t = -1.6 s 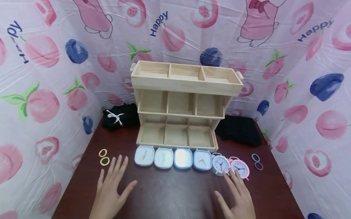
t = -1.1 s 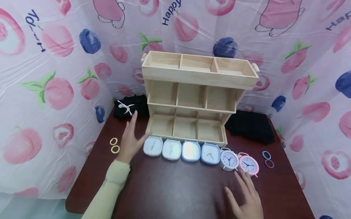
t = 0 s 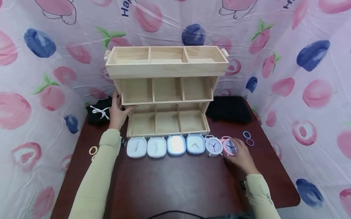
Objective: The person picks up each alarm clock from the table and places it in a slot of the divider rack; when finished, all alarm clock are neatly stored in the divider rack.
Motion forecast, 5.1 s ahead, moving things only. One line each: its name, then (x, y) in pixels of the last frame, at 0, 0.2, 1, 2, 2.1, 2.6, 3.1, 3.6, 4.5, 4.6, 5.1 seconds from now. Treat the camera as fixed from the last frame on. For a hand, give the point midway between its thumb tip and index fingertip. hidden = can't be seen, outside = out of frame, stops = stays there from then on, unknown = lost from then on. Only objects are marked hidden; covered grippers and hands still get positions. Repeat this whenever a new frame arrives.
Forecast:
pink round alarm clock: hidden (230, 147) (204, 124) (189, 126) (190, 127) stops
white round alarm clock: (213, 146) (213, 146) (213, 146) (213, 146) (213, 146) (213, 146) (214, 150) (215, 151) (214, 143) (207, 139) (173, 126)

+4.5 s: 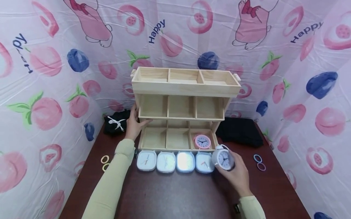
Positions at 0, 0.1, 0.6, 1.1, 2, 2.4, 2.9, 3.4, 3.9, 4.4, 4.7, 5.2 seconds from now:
white round alarm clock: (224, 159) (217, 155) (184, 140) (176, 141) stops
blue square alarm clock: (204, 163) (204, 163) (204, 163) (204, 163) (204, 163) (204, 164) (205, 166) (206, 169) (210, 165) (180, 144) (161, 140) (153, 139)
right hand: (226, 159) (219, 155) (186, 143) (179, 143) (199, 150) (207, 162) (208, 165) (211, 168) (215, 165) (185, 144) (166, 140) (157, 141)

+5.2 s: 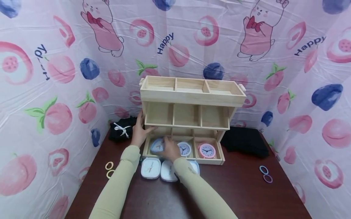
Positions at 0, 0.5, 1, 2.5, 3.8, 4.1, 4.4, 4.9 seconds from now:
blue square alarm clock: (194, 167) (194, 167) (189, 173) (194, 175) (218, 116) (214, 116) stops
right hand: (162, 148) (166, 152) (184, 161) (197, 175) (221, 121) (217, 121) (215, 123) (203, 137)

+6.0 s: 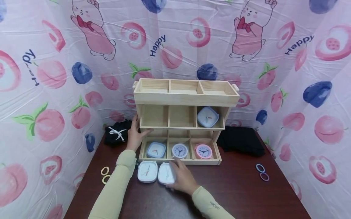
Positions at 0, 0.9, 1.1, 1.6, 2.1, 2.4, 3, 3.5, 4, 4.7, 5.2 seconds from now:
white square alarm clock: (167, 173) (180, 178) (183, 177) (189, 145) (185, 117) stops
white square alarm clock: (148, 172) (148, 172) (148, 172) (148, 172) (148, 172) (148, 172) (148, 172) (148, 172) (147, 172) (148, 174) (155, 176)
right hand: (171, 173) (186, 178) (188, 177) (194, 149) (189, 122) (185, 120) (185, 123) (168, 150) (152, 170) (153, 175) (161, 176)

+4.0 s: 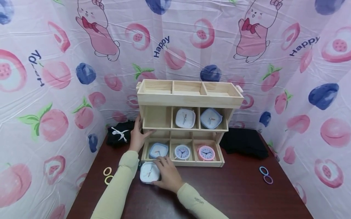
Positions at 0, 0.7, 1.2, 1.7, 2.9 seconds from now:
white square alarm clock: (150, 173) (151, 175) (158, 177) (160, 159) (157, 117)
right hand: (155, 172) (156, 176) (164, 177) (166, 161) (159, 121)

